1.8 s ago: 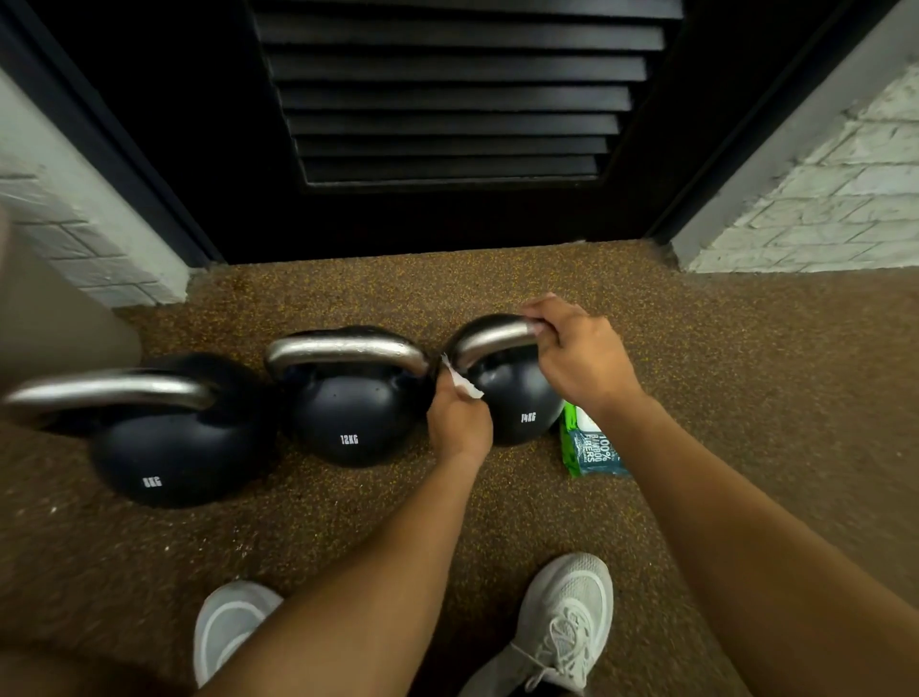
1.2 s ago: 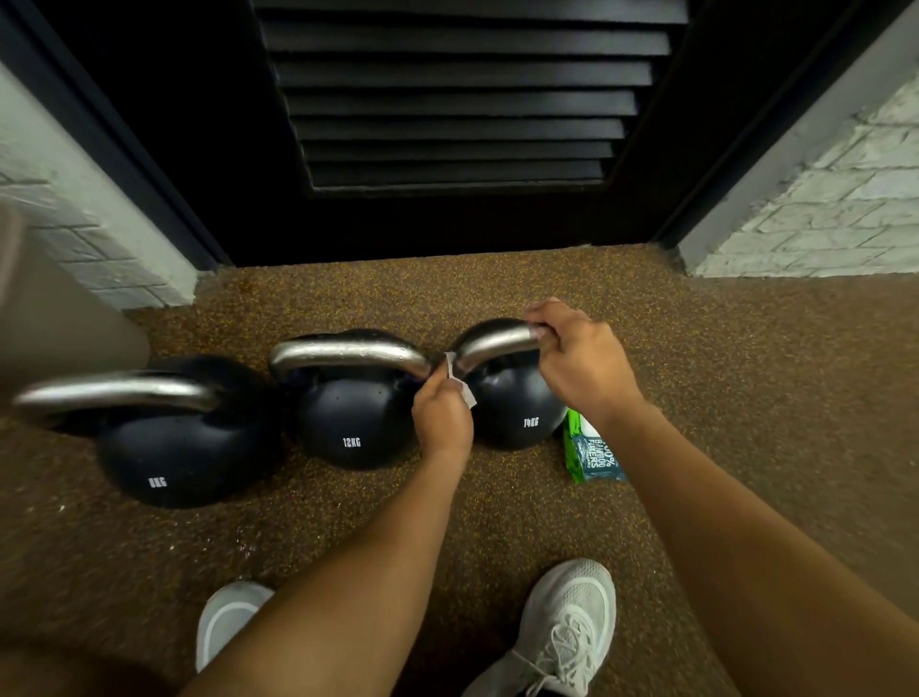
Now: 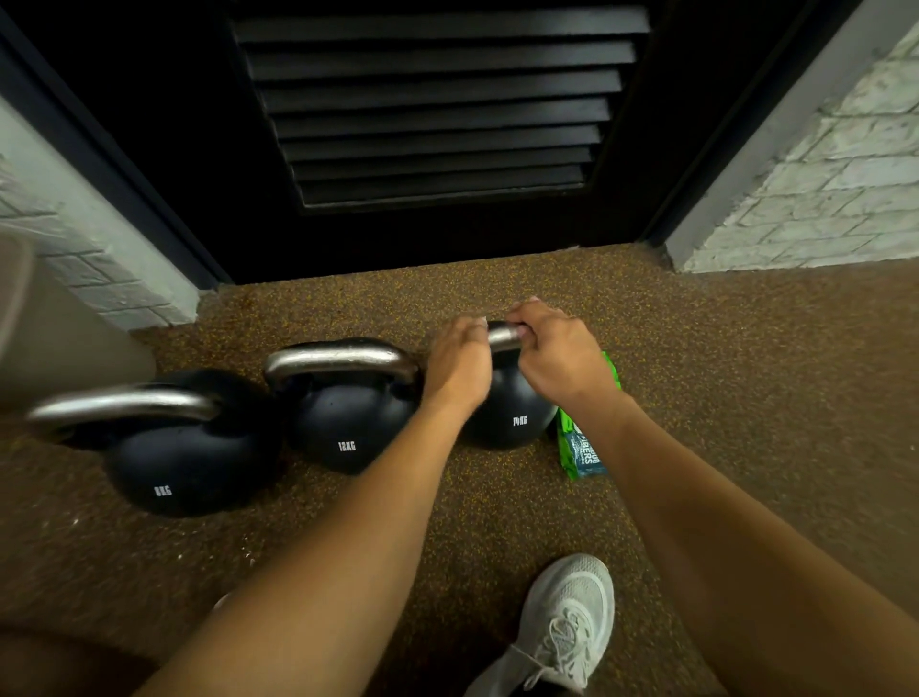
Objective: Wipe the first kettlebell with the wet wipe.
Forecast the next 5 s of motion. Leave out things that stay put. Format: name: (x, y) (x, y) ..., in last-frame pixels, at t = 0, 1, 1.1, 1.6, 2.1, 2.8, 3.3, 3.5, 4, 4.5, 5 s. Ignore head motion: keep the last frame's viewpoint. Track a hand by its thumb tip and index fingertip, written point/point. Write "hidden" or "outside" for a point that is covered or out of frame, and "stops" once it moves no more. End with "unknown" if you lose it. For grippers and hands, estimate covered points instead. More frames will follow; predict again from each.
white wet wipe: hidden (457, 339) (451, 336) hidden hidden (529, 335) (527, 406) (535, 337) (623, 452) (561, 330) (536, 414)
black 14 kg kettlebell with steel handle: (505, 385) (505, 382) (505, 382) (499, 387) (504, 383) (509, 383) (517, 402) (525, 415) (522, 419) (530, 422) (523, 415)
left hand: (477, 317)/(487, 316) (461, 342)/(446, 326) (456, 339)/(452, 325) (498, 296)/(504, 341) (549, 266)/(546, 320) (524, 316)/(536, 317) (528, 395)/(529, 399) (525, 327)/(533, 333) (607, 440)/(614, 443) (530, 333)/(552, 327) (498, 418)/(528, 415)
right hand: (526, 333)/(509, 325) (526, 333)/(511, 322) (526, 333)/(508, 322) (527, 331)/(509, 324) (561, 305)/(540, 287) (567, 315)/(533, 355) (572, 398)/(555, 400) (577, 429)/(565, 427) (602, 453)/(579, 443) (590, 444)/(569, 434) (585, 431)/(564, 423)

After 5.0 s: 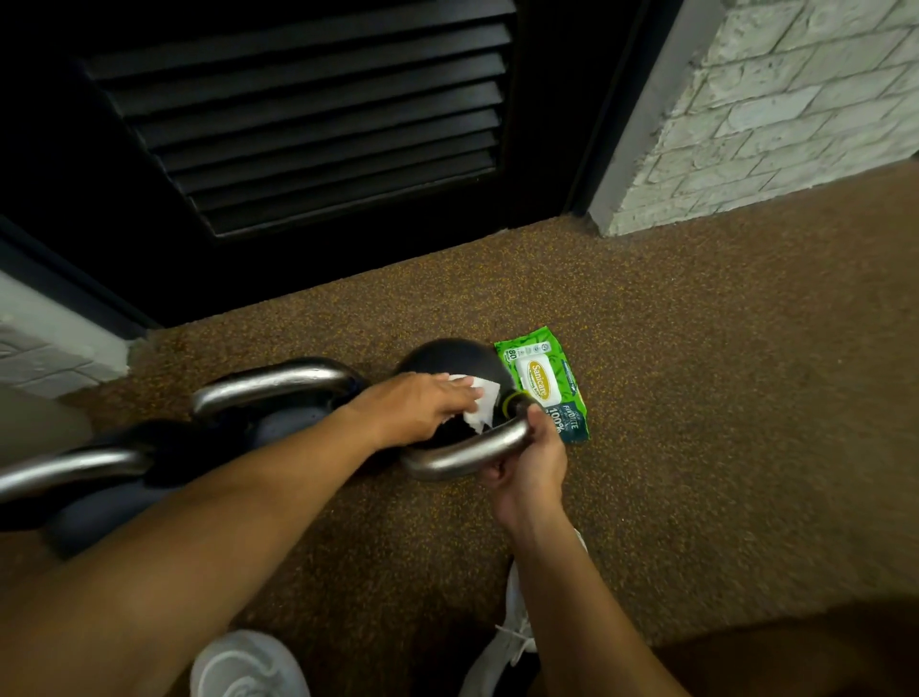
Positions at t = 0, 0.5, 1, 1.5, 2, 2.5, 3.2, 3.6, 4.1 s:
white wet wipe: (478, 401) (430, 422) (483, 434) (438, 454) (435, 421) (405, 365) (515, 313) (540, 363) (474, 336)
black 14 kg kettlebell with steel handle: (457, 405) (456, 404) (456, 405) (451, 402) (448, 396) (445, 383) stops
left hand: (441, 412)/(472, 404) (411, 427)/(427, 423) (461, 427)/(473, 434) (434, 426)/(439, 437) (408, 431)/(424, 416) (390, 382)/(399, 363) (495, 300)/(510, 301) (460, 288)/(481, 273) (341, 303)/(371, 300)
right hand: (522, 408)/(503, 404) (530, 403)/(512, 405) (532, 409)/(515, 409) (508, 395)/(495, 395) (509, 380)/(493, 377) (495, 330)/(482, 336) (532, 312)/(499, 332) (544, 371)/(539, 363) (466, 340)/(467, 333)

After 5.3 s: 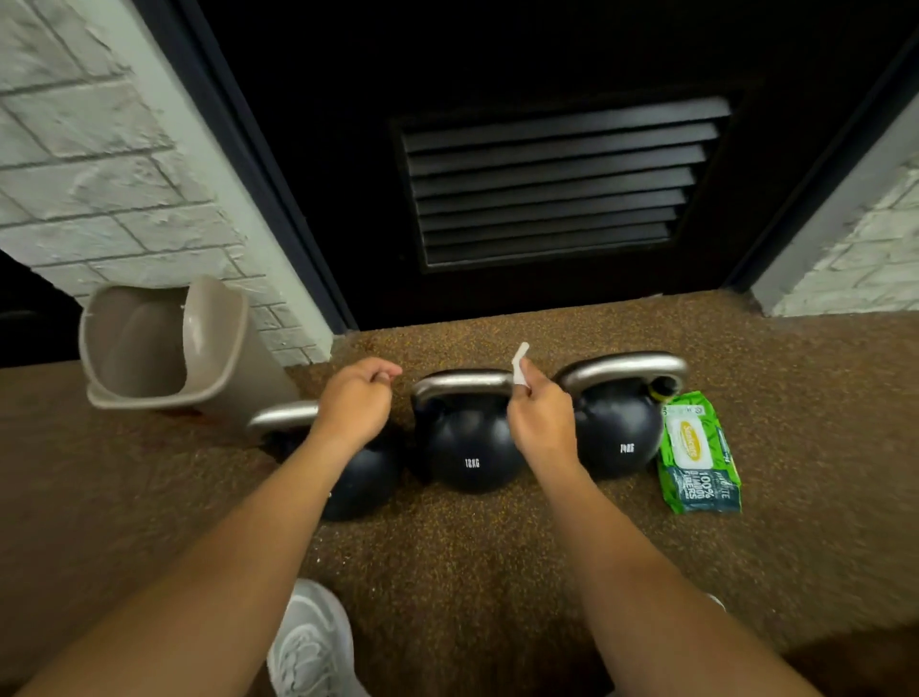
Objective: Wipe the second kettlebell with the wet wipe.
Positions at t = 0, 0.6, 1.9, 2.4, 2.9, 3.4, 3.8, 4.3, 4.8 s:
white wet wipe: (520, 365) (501, 380) (494, 390) (502, 389) (511, 389) (519, 388) (533, 419) (531, 418) (496, 435)
left hand: (381, 373)/(404, 371) (412, 368)/(426, 358) (389, 364)/(406, 355) (378, 355)/(393, 345) (429, 346)/(447, 339) (466, 359)/(482, 349) stops
right hand: (523, 379)/(524, 356) (505, 374)/(508, 366) (511, 398)/(497, 356) (424, 407)/(424, 380) (476, 391)/(469, 357) (521, 396)/(529, 370) (529, 415)/(514, 398) (527, 418)/(516, 400) (483, 461)/(518, 423)

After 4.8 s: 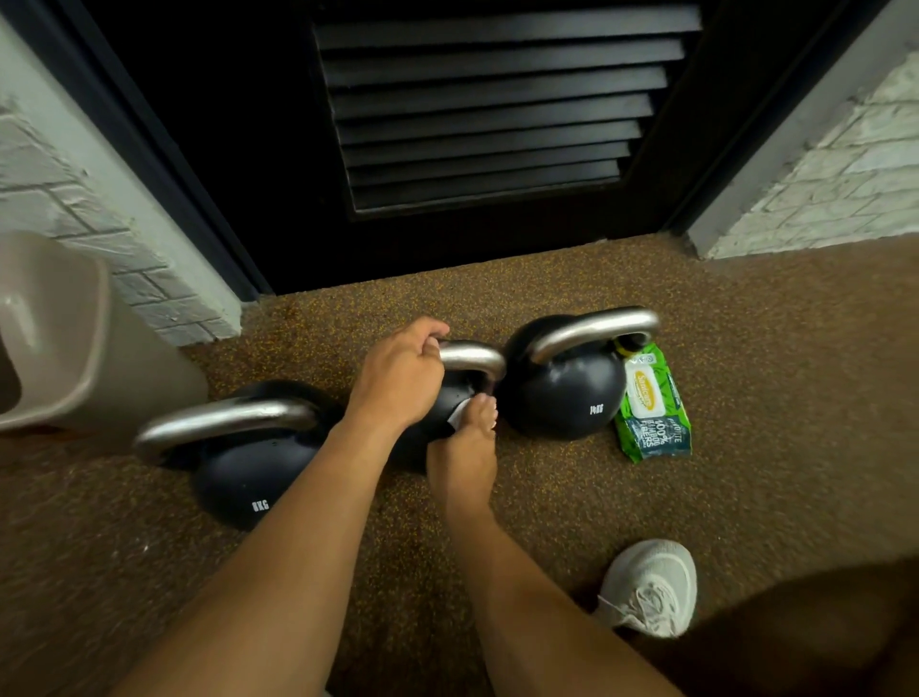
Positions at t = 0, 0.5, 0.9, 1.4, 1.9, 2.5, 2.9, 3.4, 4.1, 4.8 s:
white wet wipe: (461, 412) (458, 410) (455, 407) (488, 388) (477, 378) (494, 379) (490, 381) (488, 380) (456, 375) (447, 367)
left hand: (426, 335)/(444, 322) (413, 325)/(440, 316) (415, 324)/(443, 316) (415, 324)/(443, 320) (414, 325)/(442, 321) (418, 325)/(444, 323) (417, 325)/(445, 323) (416, 324)/(444, 322) (399, 322)/(429, 316) (359, 341)/(390, 333)
right hand: (450, 445)/(483, 396) (425, 392)/(422, 369) (460, 415)/(454, 381) (497, 405)/(487, 389) (493, 371)/(478, 369) (514, 379)/(501, 382) (491, 372)/(493, 369) (503, 392)/(502, 390) (468, 376)/(467, 369) (454, 370)/(439, 347)

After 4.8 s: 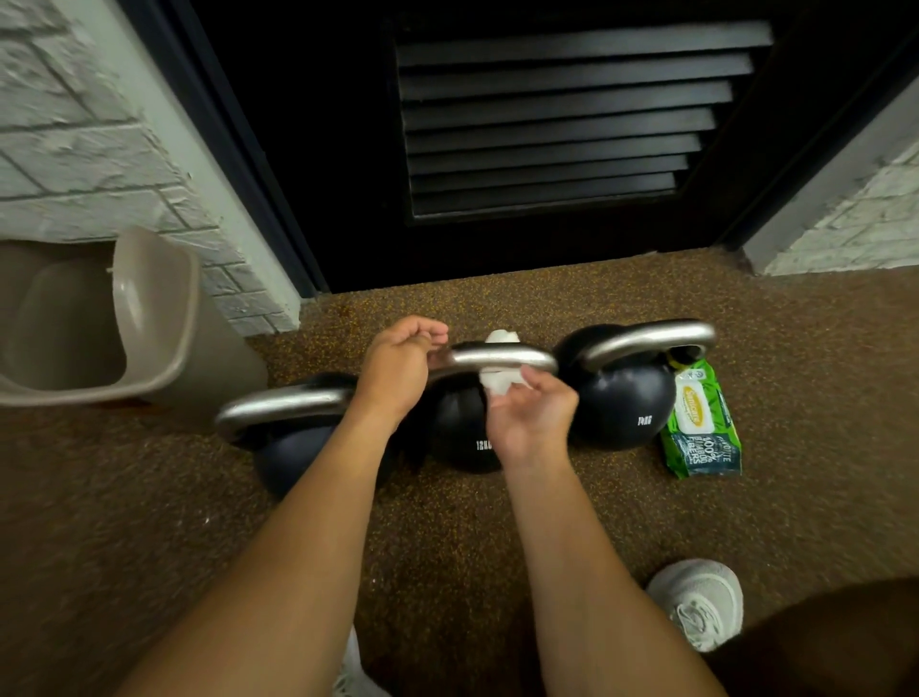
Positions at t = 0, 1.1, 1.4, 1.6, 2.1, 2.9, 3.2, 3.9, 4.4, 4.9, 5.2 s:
white wet wipe: (501, 368) (437, 398) (430, 397) (438, 389) (429, 369) (435, 358) (421, 372) (428, 362) (415, 371) (451, 406) (481, 472)
black 12 kg kettlebell with steel handle: (481, 408) (481, 408) (481, 408) (481, 408) (481, 408) (480, 408) (480, 408) (482, 409) (481, 407) (490, 420) (492, 437)
left hand: (421, 338)/(451, 332) (387, 345)/(414, 334) (379, 348)/(407, 337) (382, 359)/(410, 349) (417, 374)/(426, 345) (419, 398)/(433, 340) (421, 414)/(427, 372) (424, 407)/(422, 348) (416, 397)/(431, 363) (433, 430)/(471, 405) (449, 488)/(489, 471)
right hand: (509, 370)/(494, 348) (445, 403)/(437, 394) (437, 408)/(433, 385) (442, 395)/(431, 397) (442, 374)/(418, 352) (467, 352)/(465, 339) (469, 352)/(469, 336) (470, 351)/(469, 340) (470, 352)/(467, 338) (499, 388)/(501, 401) (555, 453)/(593, 454)

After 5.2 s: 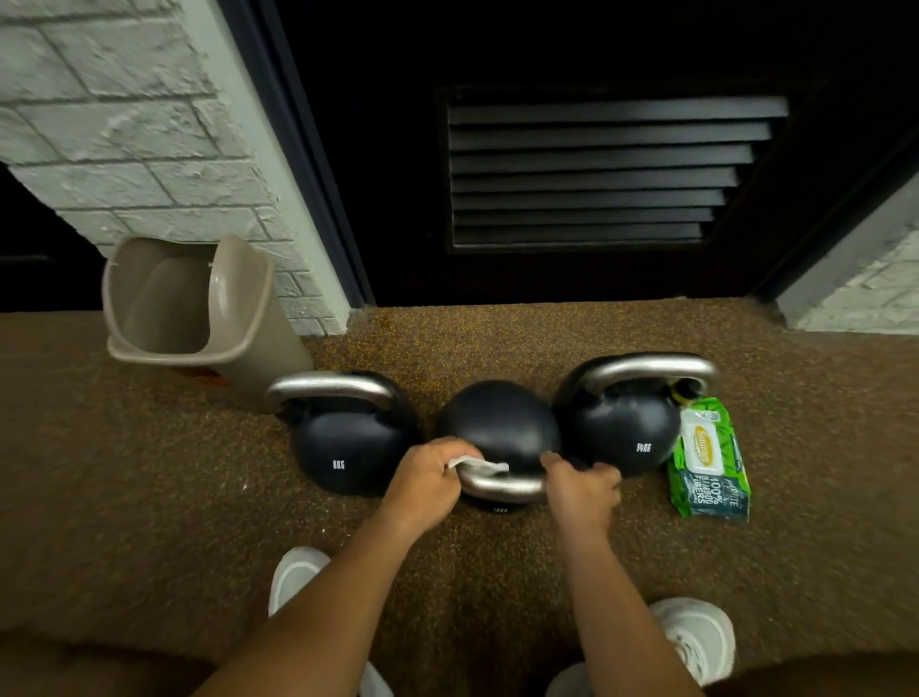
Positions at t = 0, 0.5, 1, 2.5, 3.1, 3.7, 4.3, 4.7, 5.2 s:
white wet wipe: (477, 464) (462, 462) (529, 497) (566, 464) (525, 433) (470, 464) (481, 507) (464, 451) (463, 427)
left hand: (447, 475)/(483, 464) (425, 485)/(460, 451) (512, 500)/(510, 512) (533, 445)/(573, 455) (484, 439)/(539, 430) (443, 467)/(484, 484) (488, 469)/(484, 490) (435, 446)/(480, 451) (450, 459)/(457, 409)
right hand: (546, 458)/(584, 467) (554, 485)/(582, 483) (558, 469)/(573, 480) (564, 461)/(557, 469) (565, 464)/(566, 470) (569, 463)/(571, 471) (565, 458)/(567, 466) (562, 447)/(568, 454) (548, 419)/(554, 427)

